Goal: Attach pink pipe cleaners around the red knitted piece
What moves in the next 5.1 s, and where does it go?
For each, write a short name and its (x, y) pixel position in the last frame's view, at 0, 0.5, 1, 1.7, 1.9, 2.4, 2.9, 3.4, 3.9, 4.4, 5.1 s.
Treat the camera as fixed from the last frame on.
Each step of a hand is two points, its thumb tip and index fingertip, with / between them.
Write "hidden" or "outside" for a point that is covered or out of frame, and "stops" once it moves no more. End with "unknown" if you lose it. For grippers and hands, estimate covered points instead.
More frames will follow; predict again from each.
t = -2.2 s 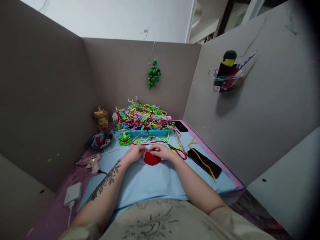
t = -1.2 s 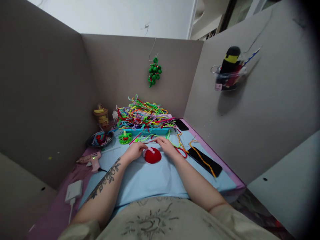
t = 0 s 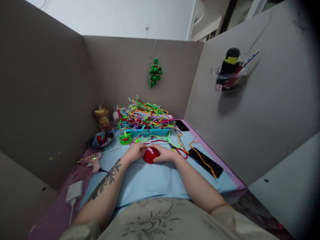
left hand: (143, 149)/(149, 148) (139, 148)/(146, 144) (141, 148)/(146, 146) (141, 147)/(146, 145) (139, 146)/(144, 143) (137, 145)/(141, 141) (135, 146)/(140, 141) (137, 146)/(142, 143) stops
right hand: (154, 162)/(148, 147) (151, 160)/(147, 144) (153, 154)/(148, 145) (145, 112)/(143, 113) (145, 108)/(143, 108) (129, 123)/(126, 123) (143, 117)/(139, 109) (146, 117)/(141, 114) (139, 127)/(138, 125) (145, 121)/(142, 117) unknown

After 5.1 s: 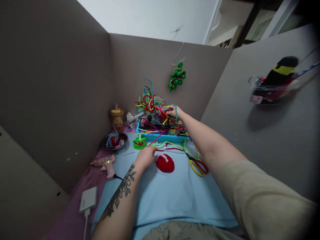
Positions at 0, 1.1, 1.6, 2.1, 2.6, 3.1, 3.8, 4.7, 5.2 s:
tangled bunch of multicolored pipe cleaners: hidden (154, 86) (161, 118) (162, 120) (162, 120) (162, 120) (157, 128) (157, 141) (159, 140)
left hand: (155, 153)/(158, 150) (155, 150)/(156, 146) (157, 150)/(158, 146) (157, 150)/(159, 147) (160, 150)/(162, 147) (160, 144)/(160, 143) (158, 140)/(154, 135) (154, 140)/(154, 140) (157, 142)/(153, 141)

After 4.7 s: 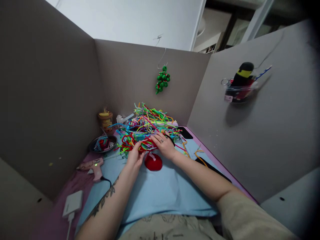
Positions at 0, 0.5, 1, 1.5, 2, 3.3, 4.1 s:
tangled bunch of multicolored pipe cleaners: (143, 142) (145, 140) (140, 139) (143, 128) (144, 127) (137, 138) (134, 139)
right hand: (157, 143)/(150, 138) (161, 146)/(161, 146) (160, 147)/(161, 146) (156, 138)/(156, 137) (159, 137)/(154, 132) (164, 150)/(160, 142) (172, 145)/(170, 142)

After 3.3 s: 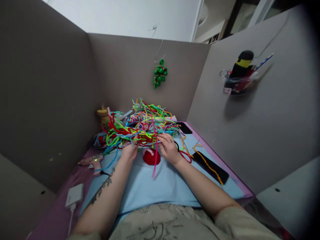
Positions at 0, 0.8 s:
right hand: (161, 145)/(157, 137) (169, 139)/(167, 137)

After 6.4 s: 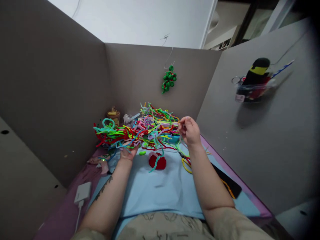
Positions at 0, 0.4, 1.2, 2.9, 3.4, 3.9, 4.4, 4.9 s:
tangled bunch of multicolored pipe cleaners: (128, 135) (128, 135) (130, 134) (141, 133) (145, 124) (154, 129) (156, 131) (163, 127)
long pale pink pipe cleaner: (169, 123) (168, 128) (163, 133) (167, 132) (195, 133) (189, 135) (191, 138) (181, 141)
left hand: (131, 138)/(129, 138) (131, 138)/(129, 135) (129, 138)/(128, 136) (137, 137)/(136, 136) (143, 127)/(142, 125) (150, 130)/(147, 122) (148, 131)/(146, 126) (167, 140)/(169, 130)
right hand: (187, 118)/(181, 123) (178, 123)/(174, 128) (169, 134)/(168, 135) (166, 132)/(167, 133) (207, 120)/(197, 123) (213, 129)/(196, 130) (210, 129)/(194, 133) (187, 133)/(180, 139)

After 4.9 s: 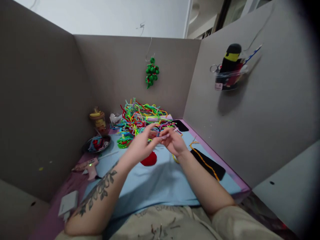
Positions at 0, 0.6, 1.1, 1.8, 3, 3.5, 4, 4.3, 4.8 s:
long pale pink pipe cleaner: (166, 137) (153, 142) (163, 143) (153, 146) stops
left hand: (151, 137)/(152, 128) (150, 145)/(150, 143) (145, 141)/(146, 144) (151, 147)/(153, 150) (154, 147)/(154, 154) (155, 151)/(157, 154) (155, 152)/(157, 151) stops
right hand: (171, 128)/(165, 134) (158, 149)/(157, 145) (184, 136)/(182, 138) (161, 143)/(159, 138) (158, 150)/(153, 149) (156, 151)/(156, 150) (156, 150)/(156, 151) (156, 150)/(154, 152) (159, 146)/(158, 148)

